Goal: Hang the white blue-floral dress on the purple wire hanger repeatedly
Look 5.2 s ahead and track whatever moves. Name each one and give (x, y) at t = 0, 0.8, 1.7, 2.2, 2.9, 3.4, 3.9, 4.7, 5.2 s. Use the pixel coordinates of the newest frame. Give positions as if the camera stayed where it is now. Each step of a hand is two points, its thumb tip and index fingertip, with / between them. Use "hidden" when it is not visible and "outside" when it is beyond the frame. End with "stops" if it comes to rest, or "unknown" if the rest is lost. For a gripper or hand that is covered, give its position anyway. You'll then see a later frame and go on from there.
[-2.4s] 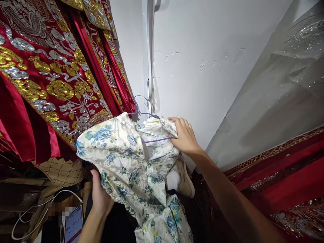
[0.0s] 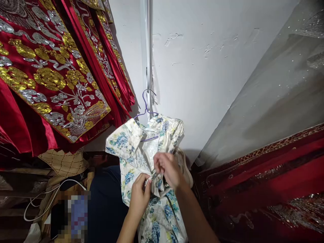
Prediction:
white blue-floral dress: (148, 172) (149, 176) (150, 173) (150, 175) (147, 172) (153, 172) (148, 170) (149, 191) (148, 197)
left hand: (151, 180)/(152, 184) (150, 175)/(154, 173) (158, 174)/(160, 178) (153, 180)/(153, 178) (152, 181)/(151, 185) (145, 137)/(147, 134) (104, 149)/(108, 157) (160, 210)/(161, 218) (112, 171)/(123, 167)
right hand: (155, 156)/(154, 164) (153, 168)/(154, 179) (161, 167)/(159, 171) (157, 176)/(160, 181) (158, 128)/(157, 132) (148, 137)/(149, 144) (149, 171)/(150, 179) unknown

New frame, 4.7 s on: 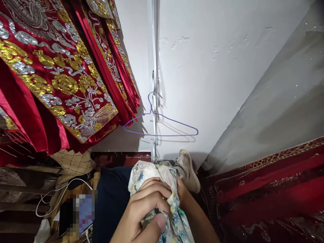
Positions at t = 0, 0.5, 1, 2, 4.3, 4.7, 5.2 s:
white blue-floral dress: (158, 192) (156, 199) (154, 204) (160, 188) (163, 158) (161, 189) (129, 193)
purple wire hanger: (158, 123) (158, 123) (158, 123) (158, 123) (137, 101) (132, 147) (131, 157)
left hand: (169, 212)/(170, 221) (121, 172)/(131, 168) (146, 192)/(139, 201) (125, 161)/(121, 158) (122, 113)/(117, 124) (132, 132)/(132, 136) unknown

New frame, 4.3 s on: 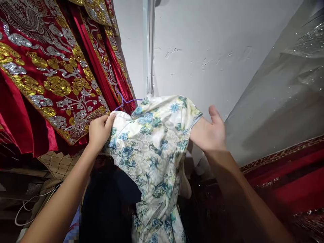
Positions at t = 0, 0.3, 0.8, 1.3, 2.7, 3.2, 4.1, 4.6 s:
white blue-floral dress: (153, 162) (149, 194) (117, 198) (144, 167) (143, 177) (143, 177) (149, 178) (145, 172)
purple wire hanger: (129, 106) (123, 150) (120, 161) (151, 120) (148, 127) stops
left hand: (115, 116)/(110, 127) (124, 136)/(124, 139) unknown
right hand: (205, 107)/(175, 117) (164, 171)/(154, 164) (157, 175)/(156, 149) (176, 142)/(171, 125) (149, 180)/(149, 187) (151, 186)/(151, 197) (150, 145)/(147, 153) (149, 161)/(150, 170)

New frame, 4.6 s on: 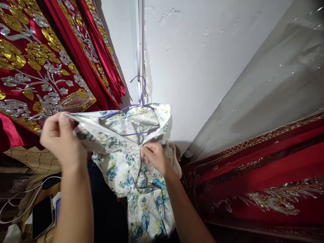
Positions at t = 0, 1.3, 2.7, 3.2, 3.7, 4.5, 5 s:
white blue-floral dress: (138, 162) (148, 195) (150, 171) (151, 169) (150, 160) (163, 165) (101, 192)
purple wire hanger: (138, 115) (138, 115) (138, 115) (138, 115) (143, 105) (152, 109) (94, 148)
left hand: (64, 116)/(67, 115) (141, 164)/(146, 137) (111, 147)/(107, 151) (115, 115)/(118, 107) (115, 113)/(117, 116) (147, 113)/(135, 117) (128, 125)/(125, 124)
right hand: (142, 149)/(143, 159) (148, 178)/(142, 186) (172, 115)/(167, 117) (170, 118)/(168, 119) (198, 111)/(181, 114) (211, 148)/(184, 152) (154, 132)/(151, 129)

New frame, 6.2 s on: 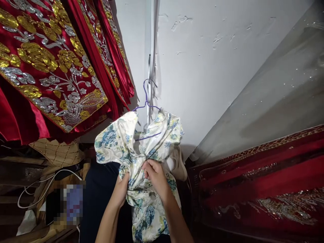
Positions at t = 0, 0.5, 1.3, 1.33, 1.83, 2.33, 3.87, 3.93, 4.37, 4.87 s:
white blue-floral dress: (143, 170) (140, 168) (146, 168) (145, 167) (149, 168) (158, 168) (158, 210) (158, 215) (162, 192) (161, 175)
left hand: (130, 168)/(129, 162) (125, 169)/(116, 162) (149, 176)/(150, 181) (149, 175)/(150, 180) (140, 123)/(142, 125) (125, 155)/(125, 159) (162, 170)/(178, 171) (168, 180)/(179, 184) (155, 165)/(147, 173) (134, 151)/(134, 160)
right hand: (144, 161)/(144, 172) (149, 163)/(154, 173) (152, 119)/(148, 128) (152, 121)/(148, 130) (149, 132)/(146, 140) (146, 184)/(145, 195) unknown

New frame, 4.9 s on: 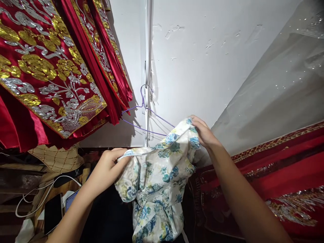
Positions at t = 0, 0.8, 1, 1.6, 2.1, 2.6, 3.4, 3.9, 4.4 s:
white blue-floral dress: (159, 179) (160, 175) (159, 172) (163, 167) (161, 165) (159, 171) (123, 200) (146, 169) (145, 175)
purple wire hanger: (147, 120) (147, 120) (147, 120) (147, 120) (149, 110) (127, 120) (122, 164) (138, 118) (144, 120)
right hand: (190, 121)/(189, 122) (175, 118)/(164, 114) (177, 120)/(167, 113) (196, 112)/(184, 111) (202, 112)/(194, 116) (189, 118)/(174, 129) (178, 147)/(181, 155) (181, 124)/(177, 127) (165, 162)/(162, 169)

